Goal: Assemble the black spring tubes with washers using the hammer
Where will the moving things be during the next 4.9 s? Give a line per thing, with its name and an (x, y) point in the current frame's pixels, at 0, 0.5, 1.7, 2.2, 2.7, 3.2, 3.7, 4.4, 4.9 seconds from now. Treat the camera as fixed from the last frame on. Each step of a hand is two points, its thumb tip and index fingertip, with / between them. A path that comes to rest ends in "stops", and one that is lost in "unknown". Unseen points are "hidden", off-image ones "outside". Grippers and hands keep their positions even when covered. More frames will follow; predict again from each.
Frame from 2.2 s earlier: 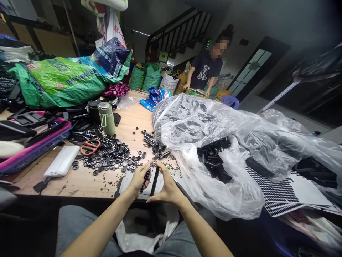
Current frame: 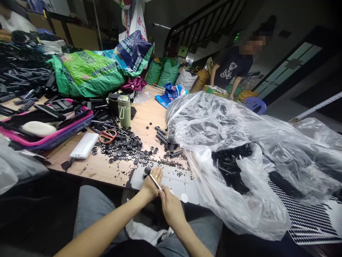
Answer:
small hammer with black handle: (160, 188) (180, 181) (184, 187) stops
black spring rod with washers: hidden hidden (134, 169) (137, 166) (136, 167) (131, 167) (141, 168) (133, 168) (141, 169)
handful of black washers: hidden hidden (149, 158) (146, 161) (144, 164) (154, 153) (149, 163) (153, 152) (148, 163)
left hand: (159, 181)/(163, 172) (135, 141)/(133, 142) (137, 170)/(140, 167) (140, 166)/(143, 162) (140, 169)/(139, 159) (138, 164)/(138, 165) (145, 168)/(148, 163) (140, 166)/(141, 165) (145, 169)/(146, 162)
right hand: (161, 191)/(161, 195) (181, 182)/(183, 185) (146, 157)/(146, 156) (146, 157)/(143, 157) (144, 163)/(141, 159) (153, 154)/(151, 152) (150, 158)/(147, 161) (151, 152)/(150, 149) (147, 165)/(145, 160)

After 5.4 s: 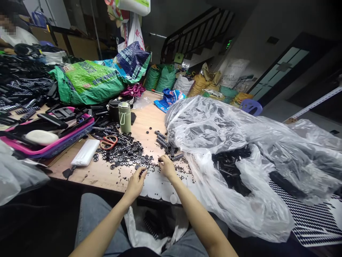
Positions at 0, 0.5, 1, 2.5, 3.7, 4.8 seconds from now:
handful of black washers: (160, 162) (152, 169) (152, 160) (153, 171) (147, 162) (150, 165)
right hand: (159, 162)/(156, 160) (153, 171)/(149, 167) (153, 159)/(150, 157) (152, 173)/(153, 169) (148, 161)/(146, 160) (150, 168)/(148, 163)

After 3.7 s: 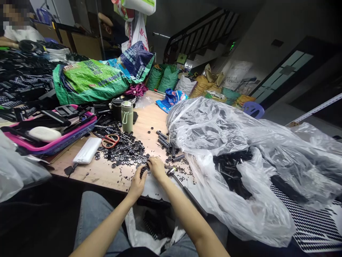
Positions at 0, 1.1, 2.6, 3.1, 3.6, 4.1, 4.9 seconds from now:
black spring rod with washers: (143, 171) (146, 170) (152, 171) (158, 172) (156, 170) (160, 171) (157, 180)
handful of black washers: (149, 162) (152, 165) (157, 167) hidden hidden hidden hidden
left hand: (145, 172)/(146, 166) (149, 171)/(150, 165) (155, 173)/(156, 166) (160, 174)/(160, 166) (163, 170)/(161, 168) (168, 172)/(163, 174) (162, 166)/(163, 170)
right hand: (150, 162)/(148, 160) (151, 168)/(150, 163) (158, 169)/(156, 166) (175, 173)/(173, 164) (236, 174)/(230, 172) (164, 199)/(166, 166) (156, 201)/(164, 164)

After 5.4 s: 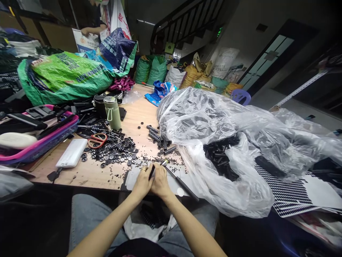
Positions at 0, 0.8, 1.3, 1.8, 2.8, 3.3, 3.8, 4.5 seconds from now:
small hammer with black handle: (180, 182) (164, 170) (147, 177) (146, 179) (178, 187) stops
black spring rod with washers: (151, 173) (142, 174) (137, 174) (137, 176) hidden hidden hidden hidden
black plastic tube: (152, 171) (142, 172) (136, 172) (137, 173) hidden hidden hidden hidden
black spring rod with washers: hidden hidden hidden hidden hidden (163, 163) (154, 173) (142, 180)
black plastic tube: hidden hidden hidden hidden hidden (220, 153) (159, 173) (145, 178)
left hand: (152, 174)/(153, 164) (153, 178)/(152, 166) (151, 172)/(155, 163) (154, 170)/(155, 165) (176, 151)/(179, 150) (167, 153)/(169, 152) (158, 159)/(161, 159) (148, 163)/(151, 164)
right hand: (149, 182)/(153, 163) (165, 174)/(164, 180) (149, 178)/(149, 184) (146, 181)/(147, 186) (215, 151)/(213, 150) (214, 149)/(225, 146) (151, 194)/(162, 157) (141, 194)/(148, 160)

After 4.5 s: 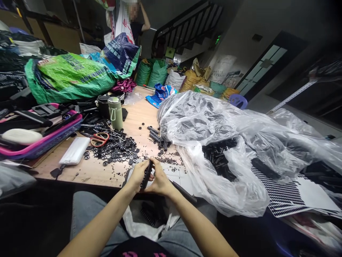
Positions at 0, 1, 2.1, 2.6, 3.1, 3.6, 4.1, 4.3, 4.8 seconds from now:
small hammer with black handle: (181, 189) (165, 181) (174, 181) stops
black spring rod with washers: (144, 177) (150, 172) hidden hidden hidden hidden hidden hidden hidden
black spring rod with washers: hidden hidden hidden hidden hidden (152, 150) (143, 156) (139, 160) (143, 170)
black plastic tube: hidden hidden hidden hidden hidden hidden hidden (163, 159) (148, 165)
bunch of black spring rods: (155, 135) (155, 135) (155, 132) (154, 131) (144, 146) (140, 146) stops
left hand: (150, 161)/(153, 162) (146, 177)/(152, 170) (158, 137)/(155, 132) (168, 135)/(164, 127) (151, 146)/(147, 140) (157, 148)/(157, 147) (144, 158)/(146, 152) (143, 158)/(143, 151) (147, 170)/(148, 167)
right hand: (143, 190)/(150, 159) (167, 179)/(167, 185) (163, 142)/(162, 139) unknown

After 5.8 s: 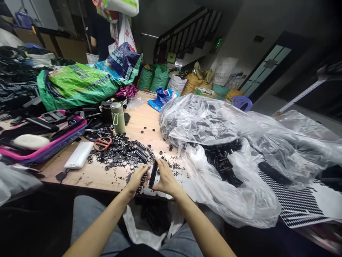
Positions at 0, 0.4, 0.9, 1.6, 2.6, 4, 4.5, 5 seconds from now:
small hammer with black handle: (176, 185) (176, 185) (176, 185) (175, 181) (177, 175) (187, 188) stops
black spring rod with washers: (142, 183) (144, 180) (146, 182) (152, 176) hidden hidden hidden hidden
black plastic tube: (153, 174) (150, 178) (149, 180) (154, 174) hidden hidden hidden hidden
handful of black washers: hidden hidden hidden hidden hidden (158, 161) (163, 169) (168, 174)
thin metal rod: hidden hidden hidden hidden hidden (145, 168) (149, 170) (152, 171)
left hand: (150, 168)/(152, 167) (146, 164)/(151, 166) (151, 165)/(153, 169) (146, 179)/(153, 174) (135, 166)/(139, 163) (149, 169)/(151, 171) (149, 176)/(145, 179) (156, 171)/(157, 166)
right hand: (151, 189)/(155, 159) (146, 195)/(153, 162) (146, 195)/(152, 164) (176, 183)/(178, 186) (179, 178)/(182, 184) (155, 164)/(154, 158) (161, 171)/(161, 167) (165, 176)/(166, 171)

